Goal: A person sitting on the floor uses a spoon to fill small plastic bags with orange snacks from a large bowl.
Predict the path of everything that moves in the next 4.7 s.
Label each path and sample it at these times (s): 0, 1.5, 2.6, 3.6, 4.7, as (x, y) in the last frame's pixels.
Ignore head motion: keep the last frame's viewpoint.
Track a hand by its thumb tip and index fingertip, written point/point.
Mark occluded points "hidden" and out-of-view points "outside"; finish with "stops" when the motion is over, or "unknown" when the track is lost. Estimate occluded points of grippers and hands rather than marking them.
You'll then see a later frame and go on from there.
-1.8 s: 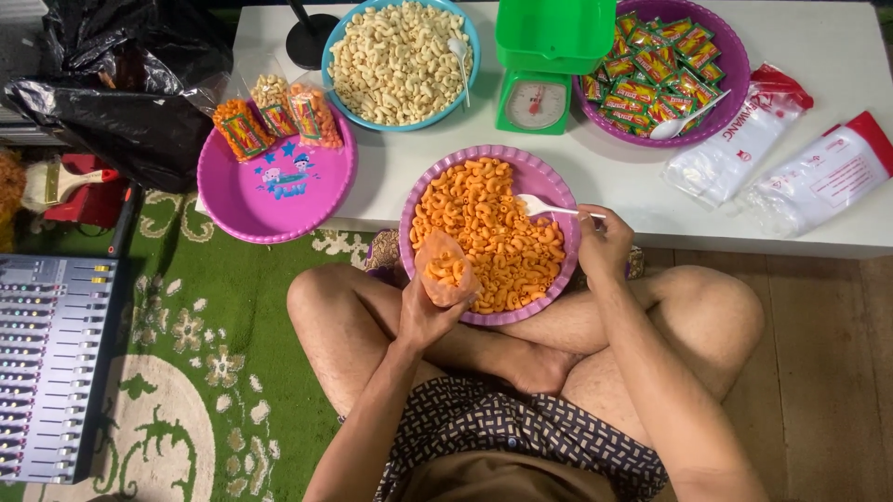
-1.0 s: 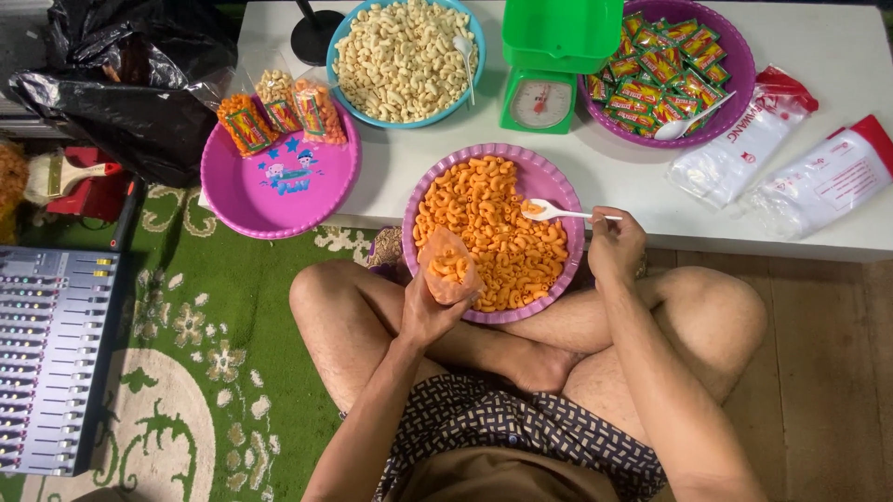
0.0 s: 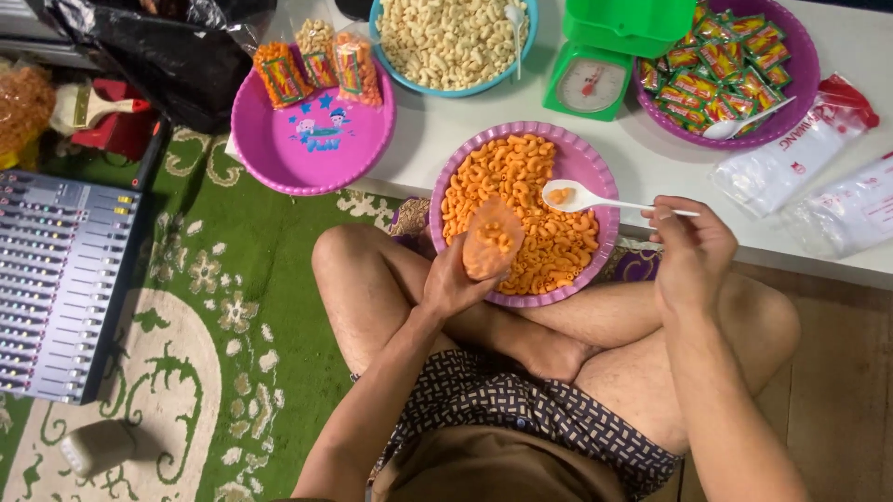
white plastic spoon: (614, 204) (589, 241) (615, 204) (612, 203) (605, 201)
small clear plastic bag of orange snacks: (491, 240) (529, 231) (485, 238) stops
left hand: (504, 275)/(478, 233) (534, 266)/(517, 210) (502, 270)/(477, 231) stops
right hand: (656, 207)/(659, 201) (630, 238)/(623, 243) (640, 208)/(631, 203) (647, 209)/(642, 200) (634, 209)/(629, 201)

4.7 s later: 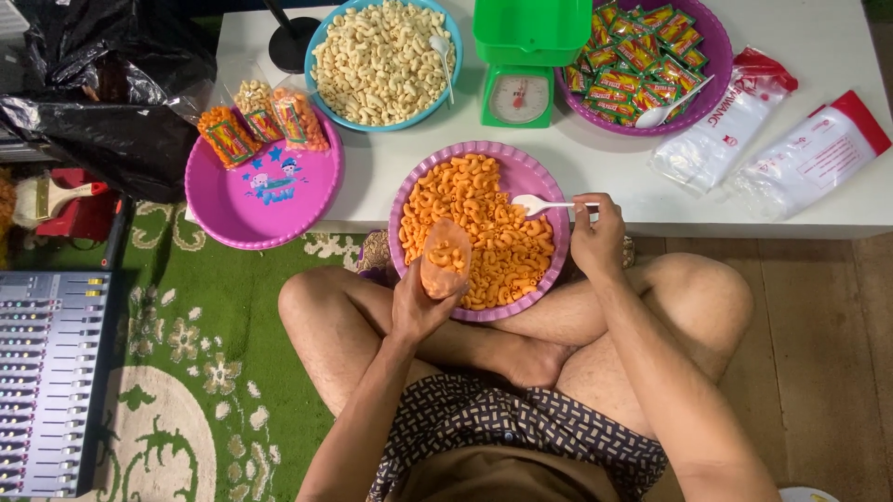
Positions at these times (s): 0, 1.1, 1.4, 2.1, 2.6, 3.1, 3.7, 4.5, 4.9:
white plastic spoon: (554, 205) (549, 201) (548, 209) (505, 249) (484, 261) (464, 272) (561, 194) (556, 202) (563, 204)
right hand: (582, 208)/(576, 201) (580, 204)/(575, 194) (582, 216)/(578, 205) (545, 251)/(537, 241) (517, 258)/(502, 251) (497, 274)/(480, 272) (605, 194)/(616, 161) (582, 205)/(568, 203) (594, 205)/(586, 197)

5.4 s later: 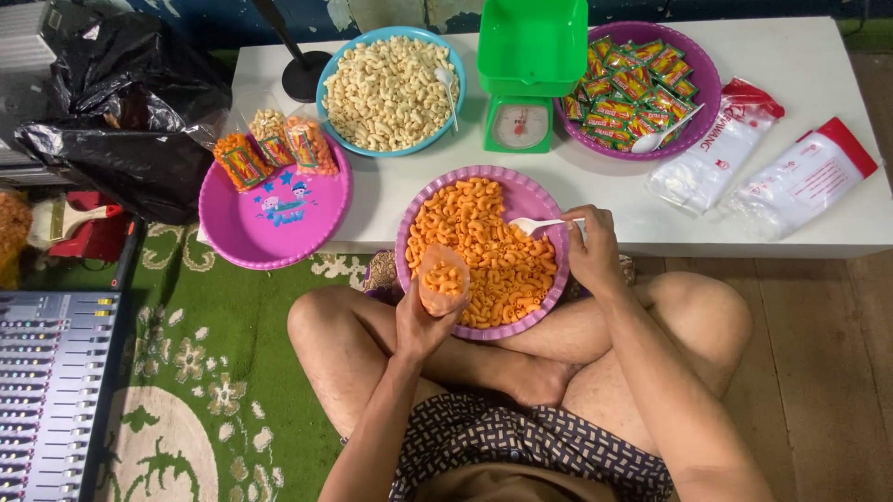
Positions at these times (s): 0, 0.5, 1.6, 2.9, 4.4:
white plastic spoon: (546, 223) (558, 223) (467, 264) (465, 280) (461, 285)
right hand: (573, 225)/(564, 220) (591, 223)/(583, 215) (504, 272)/(490, 273) (492, 303)/(481, 306) (496, 303)/(475, 303)

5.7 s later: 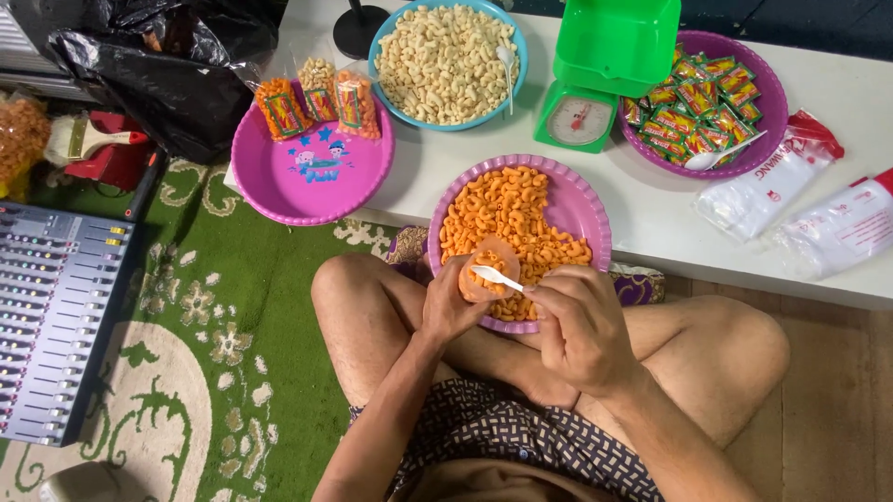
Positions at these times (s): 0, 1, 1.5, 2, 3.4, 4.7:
white plastic spoon: (505, 282) (611, 223) (611, 226) (606, 216) (593, 213) (583, 259)
small clear plastic bag of orange snacks: (487, 272) (466, 255) (485, 226) (477, 231) (478, 253) (506, 269)
left hand: (496, 291)/(479, 260) (498, 288)/(481, 258) (527, 277)/(496, 218) (518, 270)/(485, 220) (511, 293)/(486, 248) (517, 305)/(496, 253)
right hand: (546, 298)/(527, 293) (644, 227)/(636, 216) (639, 228)/(639, 217) (628, 220)/(625, 210) (619, 218)/(615, 208) (624, 267)/(622, 254)

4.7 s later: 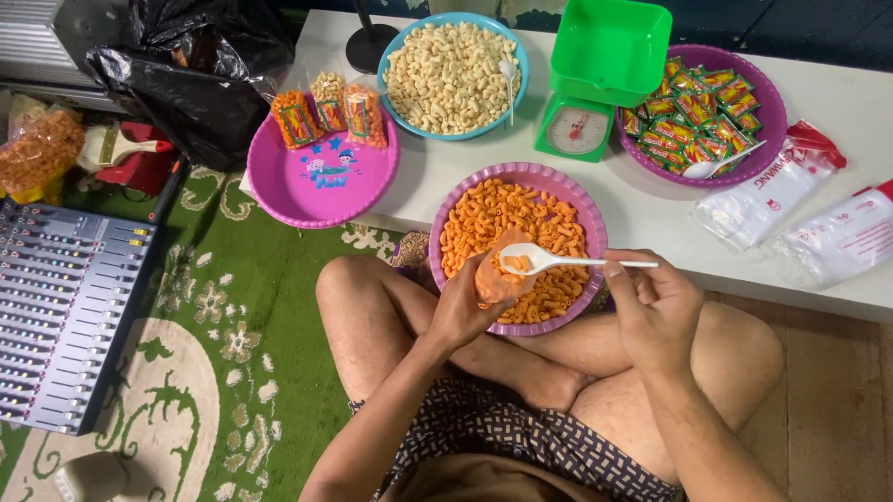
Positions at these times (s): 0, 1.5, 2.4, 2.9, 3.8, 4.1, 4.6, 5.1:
white plastic spoon: (573, 261) (538, 281) (611, 245) (598, 265) (591, 258) (591, 255) (604, 254) (571, 280)
small clear plastic bag of orange snacks: (502, 272) (511, 278) (477, 280) (474, 279) (479, 282) (480, 282) (489, 286) (508, 280)
left hand: (512, 307)/(493, 256) (521, 310)/(502, 262) (502, 309)/(479, 275) (498, 308)/(477, 276) (503, 312)/(481, 271) (503, 311)/(483, 278) (501, 311)/(481, 277) (513, 308)/(497, 267)
right hand: (613, 269)/(610, 256) (558, 303)/(550, 308) (630, 247)/(623, 244) (617, 261)/(615, 259) (612, 261)/(609, 254) (615, 259)/(613, 251) (638, 259)/(636, 248) (595, 285)/(589, 280)

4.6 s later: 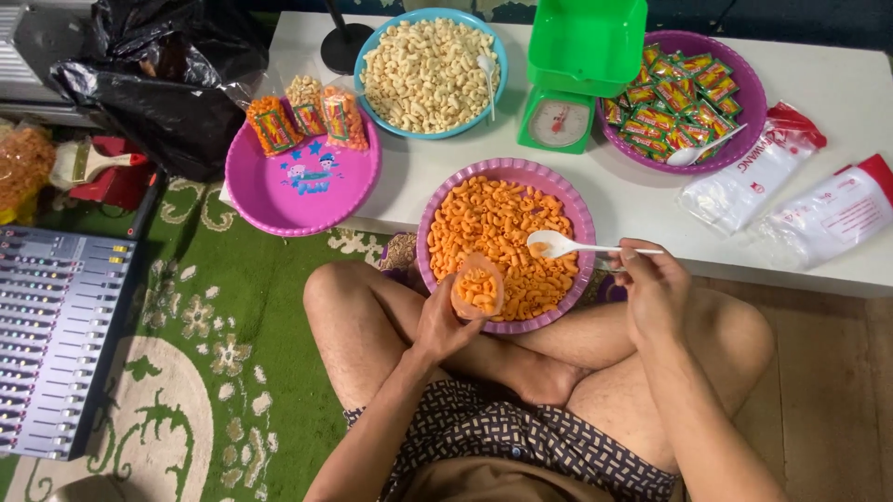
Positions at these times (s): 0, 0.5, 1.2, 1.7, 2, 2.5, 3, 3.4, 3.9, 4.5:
white plastic spoon: (590, 248) (557, 280) (539, 298) (583, 242) (570, 254) (563, 257) (559, 255) (562, 254) (572, 250) (513, 278)
small clear plastic bag of orange snacks: (477, 287) (496, 280) (495, 280) (455, 266) (456, 268) (462, 272) (463, 273) (464, 274) (474, 272) (482, 281)
left hand: (490, 312)/(468, 279) (502, 308)/(484, 268) (506, 306)/(481, 267) (481, 297)/(452, 266) (481, 296)/(454, 269) (485, 302)/(460, 271) (486, 303)/(461, 272) (488, 303)/(462, 273) (492, 307)/(466, 265) (491, 308)/(470, 266)
right hand: (624, 252)/(622, 241) (581, 283)/(574, 279) (565, 312)/(559, 312) (608, 243)/(602, 238) (592, 254)/(587, 248) (585, 258)/(580, 251) (582, 255)/(580, 247) (586, 257)/(584, 248) (611, 252)/(608, 240) (534, 281)/(523, 274)

